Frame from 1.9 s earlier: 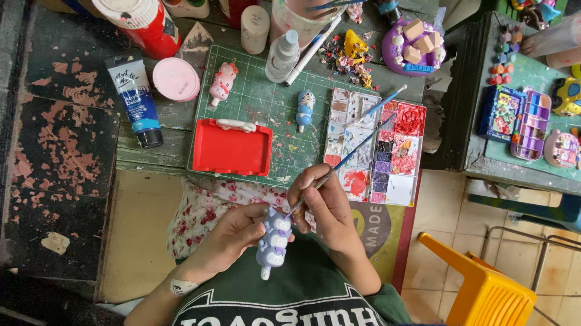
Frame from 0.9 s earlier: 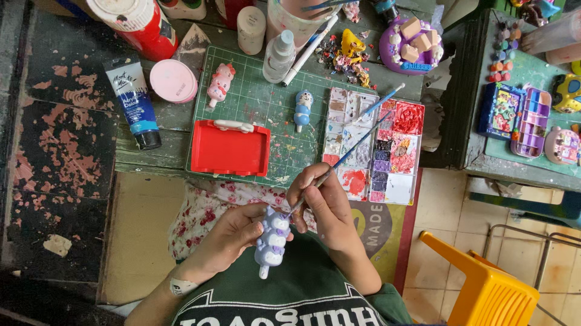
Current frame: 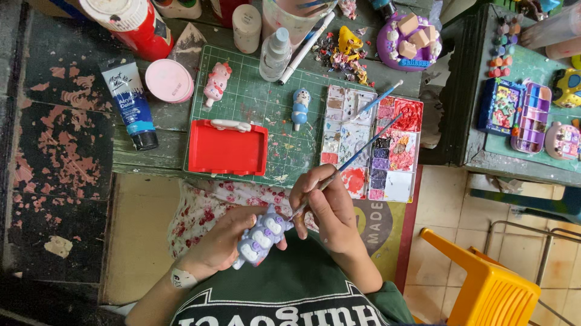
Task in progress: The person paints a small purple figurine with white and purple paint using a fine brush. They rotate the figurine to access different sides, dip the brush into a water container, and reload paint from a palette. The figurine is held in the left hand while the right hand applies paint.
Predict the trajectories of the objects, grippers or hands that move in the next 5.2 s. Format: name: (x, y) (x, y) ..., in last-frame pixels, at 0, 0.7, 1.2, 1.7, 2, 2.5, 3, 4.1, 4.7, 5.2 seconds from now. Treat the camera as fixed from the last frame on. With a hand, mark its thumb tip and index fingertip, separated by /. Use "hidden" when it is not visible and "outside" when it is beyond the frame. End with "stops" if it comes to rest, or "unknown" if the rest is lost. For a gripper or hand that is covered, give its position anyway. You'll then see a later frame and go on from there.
purple and white figurine: (261, 237) (259, 240) (258, 241) (258, 241) (258, 241) (279, 212) (266, 207) (263, 206) (263, 206) (260, 202)
dark blue fine paintbrush: (345, 166) (341, 169) (338, 167) (338, 167) (339, 167) (367, 169) (359, 210) (356, 203) (355, 202) (370, 199)
left hand: (254, 213)/(281, 225) (251, 214)/(280, 230) (251, 215)/(279, 231) (252, 215)/(280, 231) (252, 215)/(280, 230) (273, 229)/(274, 190) (265, 215)/(255, 195) (265, 217)/(253, 201) (265, 217)/(253, 201) (260, 218)/(248, 181)
right hand: (316, 190)/(310, 186) (307, 198)/(302, 194) (306, 197)/(301, 194) (306, 197)/(300, 194) (305, 195)/(301, 191) (350, 173)/(347, 170) (319, 208)/(327, 204) (312, 203)/(317, 199) (312, 204)/(317, 199) (344, 194)/(347, 188)

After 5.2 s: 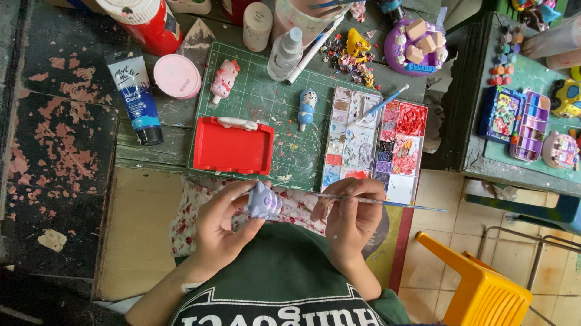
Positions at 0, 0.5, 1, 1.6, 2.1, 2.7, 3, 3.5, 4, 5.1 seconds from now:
dark blue fine paintbrush: (374, 202) (357, 205) (360, 211) (362, 216) (360, 213) (356, 209) (355, 209) (355, 209) (379, 208) (358, 207)
left hand: (263, 218)/(253, 181) (264, 221)/(254, 184) (268, 229)/(258, 192) (269, 229)/(258, 194) (268, 228)/(256, 191) (266, 228)/(256, 192) (266, 228)/(256, 191) (265, 228)/(255, 191) (253, 209)/(261, 175) (261, 213)/(264, 179)
right hand: (349, 197)/(351, 191) (317, 205)/(322, 201) (317, 208)/(321, 205) (313, 212)/(319, 206) (315, 212)/(319, 207) (313, 209)/(318, 205) (312, 209)/(315, 205) (311, 207)/(314, 203) (345, 197)/(349, 196) (321, 207)/(322, 204)

